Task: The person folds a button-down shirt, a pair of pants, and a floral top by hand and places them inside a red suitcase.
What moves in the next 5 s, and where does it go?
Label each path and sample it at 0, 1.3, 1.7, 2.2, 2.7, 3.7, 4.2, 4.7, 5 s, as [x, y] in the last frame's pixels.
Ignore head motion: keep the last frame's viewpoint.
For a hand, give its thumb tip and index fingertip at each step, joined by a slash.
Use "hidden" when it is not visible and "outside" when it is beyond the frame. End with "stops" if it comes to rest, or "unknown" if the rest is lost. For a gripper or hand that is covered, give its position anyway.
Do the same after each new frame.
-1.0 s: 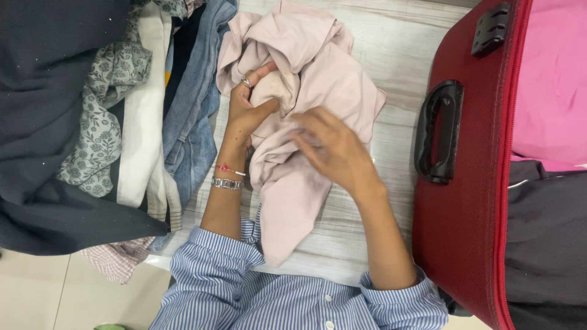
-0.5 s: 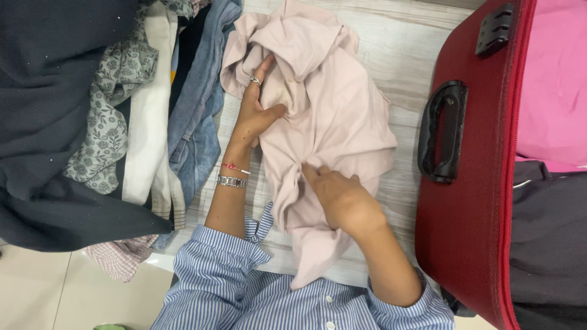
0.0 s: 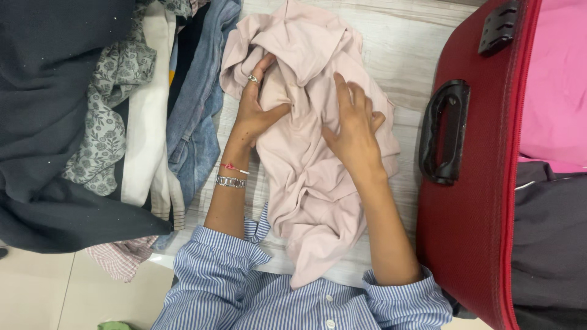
pale pink graphic T-shirt: [310, 138] [328, 141] [329, 141] [319, 142] [321, 153] [330, 147] [322, 144] [328, 125] [325, 126]
left hand: [291, 108]/[274, 53] [336, 88]/[326, 29] [313, 102]/[312, 66] [315, 129]/[310, 104] [308, 130]/[310, 109] [319, 129]/[316, 96] [288, 109]/[284, 78] [244, 71]/[190, 29] [261, 73]/[207, 34]
right hand: [334, 122]/[337, 84] [356, 130]/[381, 122] [357, 114]/[378, 102] [348, 96]/[368, 57] [335, 99]/[365, 74] [394, 69]/[402, 50] [367, 85]/[366, 64] [372, 89]/[416, 54] [347, 137]/[367, 117]

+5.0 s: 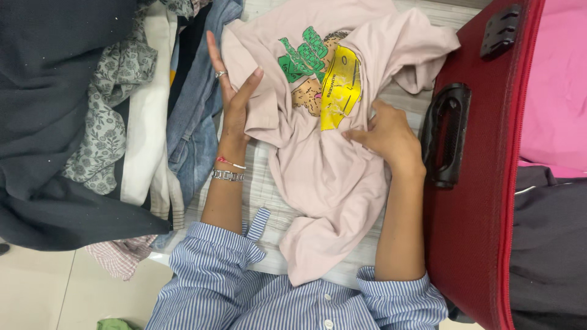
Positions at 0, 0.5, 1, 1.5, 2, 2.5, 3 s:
pale pink graphic T-shirt: [326, 128] [328, 129] [322, 130] [331, 132] [328, 116] [323, 131] [320, 135]
left hand: [263, 75]/[210, 35] [250, 89]/[215, 45] [251, 86]/[211, 45] [327, 109]/[323, 92] [332, 140]/[333, 122] [317, 145]/[316, 120] [304, 149]/[305, 115]
right hand: [348, 139]/[368, 120] [389, 108]/[407, 114] [375, 102]/[407, 74] [421, 79]/[400, 63] [285, 119]/[294, 67] [360, 112]/[357, 104] [353, 219]/[369, 181]

